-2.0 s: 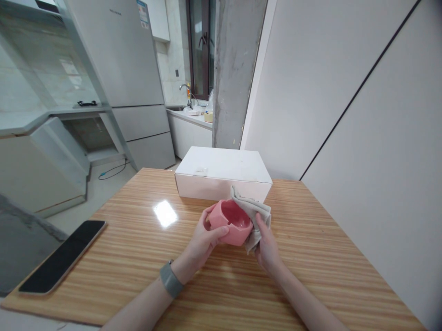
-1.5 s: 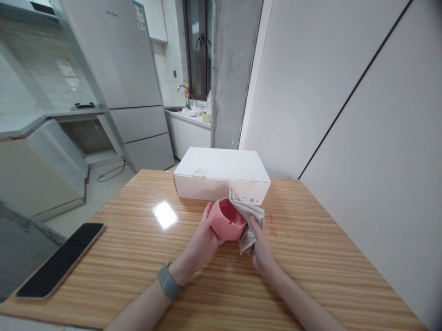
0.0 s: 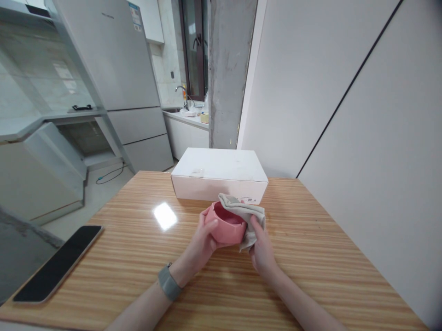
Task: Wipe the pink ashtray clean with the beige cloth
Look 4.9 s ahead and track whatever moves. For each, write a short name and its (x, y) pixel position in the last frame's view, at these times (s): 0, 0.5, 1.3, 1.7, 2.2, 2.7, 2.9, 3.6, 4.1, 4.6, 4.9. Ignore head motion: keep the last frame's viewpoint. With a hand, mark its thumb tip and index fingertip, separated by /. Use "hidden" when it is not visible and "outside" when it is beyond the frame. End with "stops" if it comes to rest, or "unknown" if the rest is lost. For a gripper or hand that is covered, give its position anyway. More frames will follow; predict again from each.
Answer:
pink ashtray: (226, 223) (231, 226) (228, 226) (224, 223) (224, 216) (227, 223) (224, 220) (214, 210) (221, 212) (216, 213) (220, 213)
beige cloth: (248, 215) (253, 214) (248, 214) (245, 215) (249, 214) (251, 213) (248, 212) (246, 216) (243, 223) (241, 225) (246, 221)
left hand: (220, 219)/(216, 204) (220, 223)/(227, 210) (225, 227)/(221, 207) (231, 229)/(215, 204) (219, 221)/(205, 198) (230, 235)/(216, 203) (231, 233)/(211, 202) (198, 206)/(208, 201) (208, 210)/(218, 207) (220, 217)/(204, 205) (209, 211)/(215, 204)
right hand: (250, 213)/(245, 207) (254, 210)/(247, 204) (251, 210)/(244, 205) (247, 214)/(243, 206) (251, 208)/(244, 203) (253, 206)/(244, 203) (250, 207)/(240, 204) (251, 209)/(244, 204) (245, 210)/(238, 208) (244, 213)/(235, 208) (248, 213)/(243, 209)

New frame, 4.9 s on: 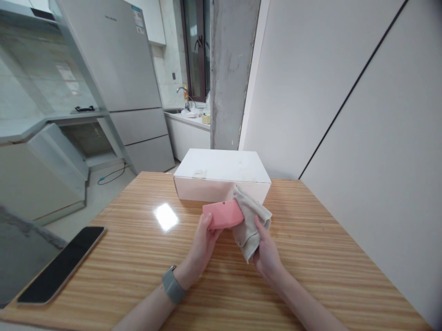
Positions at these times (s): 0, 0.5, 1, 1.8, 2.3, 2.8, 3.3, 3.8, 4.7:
pink ashtray: (223, 214) (235, 225) (229, 224) (237, 227) (227, 226) (226, 221) (231, 227) (229, 226) (228, 224)
beige cloth: (249, 222) (259, 218) (255, 219) (261, 215) (253, 223) (251, 223) (256, 221) (254, 221) (252, 221)
left hand: (212, 213)/(218, 206) (221, 222)/(231, 213) (226, 226)/(218, 211) (228, 232)/(223, 207) (223, 223)/(222, 212) (214, 215)/(220, 208) (224, 230)/(224, 211) (224, 228)/(220, 209) (228, 230)/(218, 210)
right hand: (251, 214)/(245, 211) (258, 213)/(248, 210) (254, 217)/(247, 214) (266, 207)/(248, 206) (255, 213)/(240, 209) (254, 215)/(245, 212) (258, 210)/(247, 208) (256, 212)/(246, 208) (255, 213)/(245, 208)

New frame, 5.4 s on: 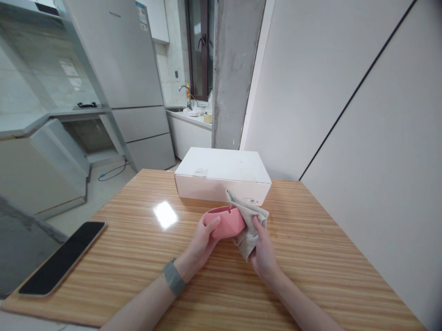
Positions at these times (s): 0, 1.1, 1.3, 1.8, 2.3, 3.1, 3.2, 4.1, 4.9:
pink ashtray: (224, 222) (236, 220) (232, 225) (235, 232) (225, 226) (238, 224) (237, 225) (222, 225) (232, 229)
beige cloth: (249, 222) (261, 215) (258, 217) (256, 216) (250, 222) (261, 217) (260, 218) hidden (253, 222)
left hand: (220, 217)/(225, 210) (232, 231)/(219, 201) (238, 243)/(215, 199) (236, 252)/(226, 204) (226, 230)/(217, 205) (224, 225)/(222, 207) (224, 225)/(221, 207) (221, 222)/(211, 210) (226, 227)/(219, 207)
right hand: (252, 215)/(246, 211) (263, 208)/(256, 204) (259, 208)/(247, 205) (257, 208)/(245, 208) (251, 217)/(240, 212) (264, 210)/(254, 207) (263, 210)/(251, 208) unknown

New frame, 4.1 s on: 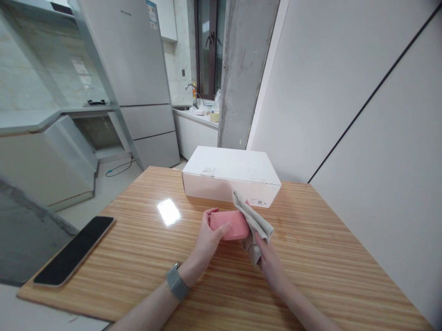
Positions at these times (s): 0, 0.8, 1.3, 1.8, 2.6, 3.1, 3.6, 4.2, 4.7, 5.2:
pink ashtray: (229, 225) (240, 230) (234, 228) (244, 235) (239, 242) (238, 241) (241, 237) (242, 241) (247, 238) (240, 238)
left hand: (229, 222)/(218, 210) (235, 229)/(226, 207) (222, 211)/(235, 213) (235, 227)/(246, 226) (226, 219)/(247, 229) (228, 218)/(243, 220) (229, 224)/(242, 220) (226, 219)/(244, 225) (238, 237)/(242, 217) (230, 226)/(239, 217)

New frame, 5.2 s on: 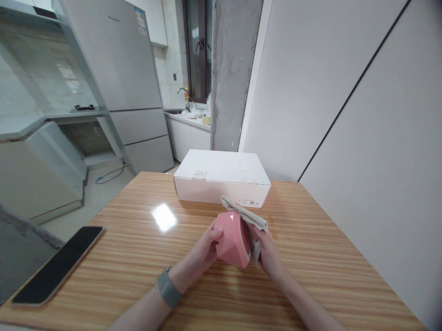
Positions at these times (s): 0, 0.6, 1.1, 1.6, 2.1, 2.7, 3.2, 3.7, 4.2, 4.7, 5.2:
beige cloth: (250, 221) (249, 224) (249, 223) (245, 229) (248, 221) (250, 222) (244, 227) (249, 220) (249, 224) (240, 232) (247, 222)
left hand: (222, 228)/(231, 219) (219, 225)/(233, 224) (226, 233)/(233, 220) (218, 225)/(233, 224) (233, 248)/(235, 220) (230, 246)/(228, 217) (220, 224)/(233, 219) (234, 249)/(233, 214) (227, 236)/(229, 218) (218, 221)/(234, 219) (233, 245)/(233, 215)
right hand: (250, 221)/(239, 212) (251, 228)/(239, 214) (250, 223)/(239, 214) (249, 236)/(233, 220) (251, 225)/(239, 210) (250, 225)/(238, 209) (246, 235)/(232, 218) (251, 224)/(241, 208) (247, 227)/(239, 207) (244, 241)/(227, 224) (247, 225)/(234, 209)

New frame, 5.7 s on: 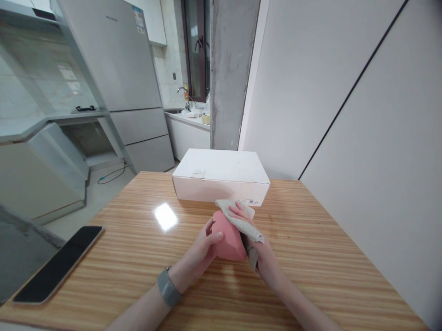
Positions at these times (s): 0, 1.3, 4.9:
pink ashtray: (229, 236) (226, 235) (226, 227)
left hand: (224, 234)/(227, 216) (218, 224)/(228, 217) (226, 231)/(214, 207)

